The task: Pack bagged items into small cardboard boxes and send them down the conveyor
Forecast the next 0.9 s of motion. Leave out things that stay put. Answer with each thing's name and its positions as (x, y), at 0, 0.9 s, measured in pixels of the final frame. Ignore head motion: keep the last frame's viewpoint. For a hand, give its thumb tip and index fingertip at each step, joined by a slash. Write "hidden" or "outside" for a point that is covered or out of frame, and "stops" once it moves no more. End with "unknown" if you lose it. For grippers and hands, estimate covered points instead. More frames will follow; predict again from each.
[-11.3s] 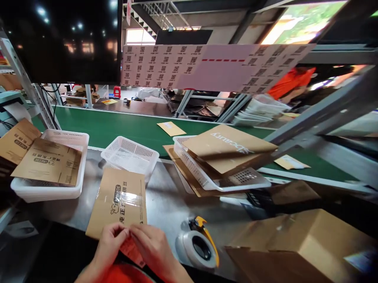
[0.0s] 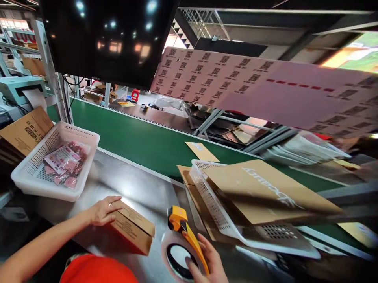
small cardboard box: (131, 229) (122, 238)
yellow tape dispenser with tape roll: (182, 248) (141, 228)
left hand: (115, 219)/(123, 208) (115, 205)/(120, 214)
right hand: (187, 249)/(193, 230) (151, 236)/(141, 220)

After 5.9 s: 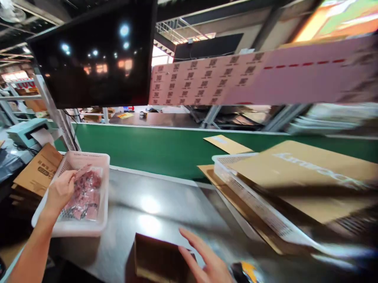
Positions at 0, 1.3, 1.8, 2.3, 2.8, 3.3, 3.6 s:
small cardboard box: (162, 261) (156, 244) (156, 250) (164, 263) (162, 265) (169, 278) (162, 263)
bunch of bagged pink items: (84, 185) (89, 186) (89, 188) (90, 190) (147, 228) (166, 273) (164, 273)
left hand: (75, 178)/(79, 176) (89, 196)/(95, 170) unknown
right hand: (177, 243)/(176, 226) (175, 237)/(166, 236) (173, 239)/(166, 243) (180, 246)/(170, 245) (181, 254)/(173, 250) (176, 255)/(170, 257) (174, 250)/(171, 256)

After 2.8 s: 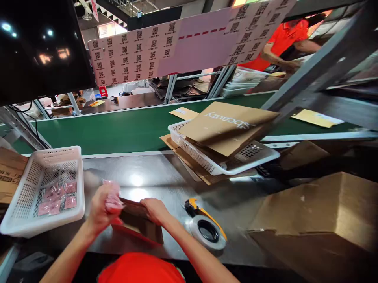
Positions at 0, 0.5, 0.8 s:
small cardboard box: (137, 222) (142, 230) (137, 221)
bunch of bagged pink items: (113, 198) (137, 226) (134, 227)
left hand: (116, 202)/(113, 193) (147, 232)/(133, 222) (138, 225)/(131, 214)

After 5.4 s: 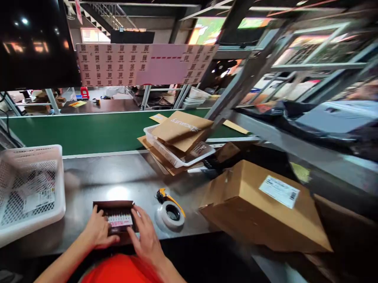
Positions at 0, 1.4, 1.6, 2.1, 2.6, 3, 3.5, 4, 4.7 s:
small cardboard box: (115, 220) (117, 209) (118, 216) (115, 215) (124, 220) (119, 220) (115, 220) stops
yellow tape dispenser with tape roll: (171, 211) (171, 211) (171, 211) (168, 209) (163, 220) (127, 215) (127, 216) (127, 218) (121, 215)
left hand: (119, 235)/(112, 228) (116, 212)/(118, 203) (108, 214)/(107, 201) (102, 217)/(106, 207) (107, 215)/(113, 208) (106, 209)/(110, 205) (109, 204)/(117, 211) (94, 200)/(96, 205) (100, 209)/(101, 213)
right hand: (128, 229)/(127, 213) (126, 220)/(125, 207) (126, 217)/(131, 196) (169, 204)/(170, 197) (167, 215)/(167, 214) (140, 221)/(125, 207) (141, 222)/(125, 210) (139, 227)/(126, 214) (127, 220)/(117, 210)

